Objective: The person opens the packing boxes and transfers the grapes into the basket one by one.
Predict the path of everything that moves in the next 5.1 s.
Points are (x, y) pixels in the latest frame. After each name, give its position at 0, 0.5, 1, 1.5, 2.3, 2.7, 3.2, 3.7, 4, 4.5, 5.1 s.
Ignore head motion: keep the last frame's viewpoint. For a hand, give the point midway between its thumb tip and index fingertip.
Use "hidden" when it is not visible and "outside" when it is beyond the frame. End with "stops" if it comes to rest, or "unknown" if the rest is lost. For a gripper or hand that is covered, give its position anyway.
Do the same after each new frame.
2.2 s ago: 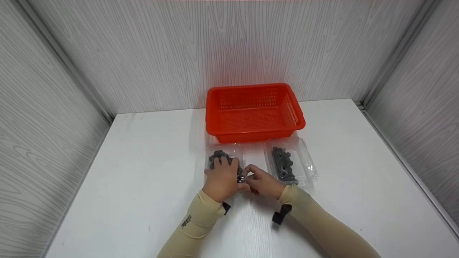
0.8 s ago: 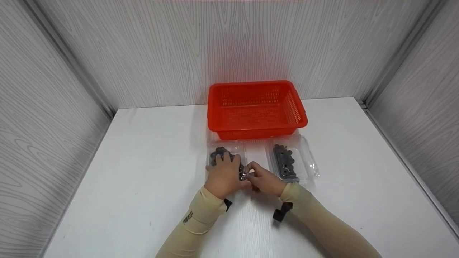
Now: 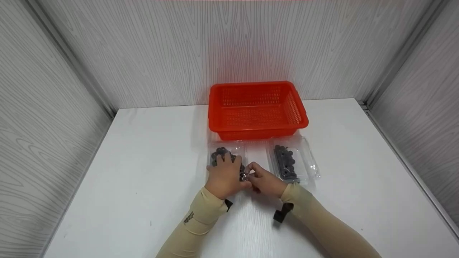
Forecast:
left hand: (241, 170) (242, 169) (242, 170) (241, 169) (241, 168) (239, 166) (238, 165) (241, 169) (241, 170) (239, 166) (237, 159)

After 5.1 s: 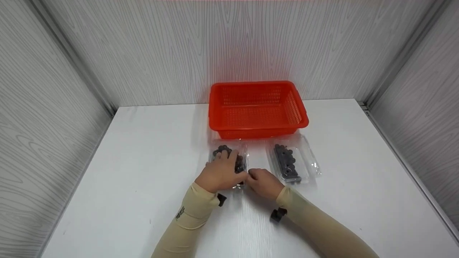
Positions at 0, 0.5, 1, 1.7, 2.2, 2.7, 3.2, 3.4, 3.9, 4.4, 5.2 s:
left hand: (238, 158) (237, 153) (233, 153) (238, 165) (238, 166) (242, 165) stops

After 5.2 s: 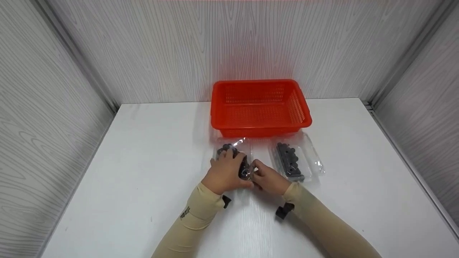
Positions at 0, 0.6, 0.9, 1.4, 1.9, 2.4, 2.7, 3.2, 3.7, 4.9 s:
left hand: (245, 166) (245, 167) (245, 169) (244, 167) (244, 166) (244, 162) (246, 160) (247, 158) (253, 164) (246, 152)

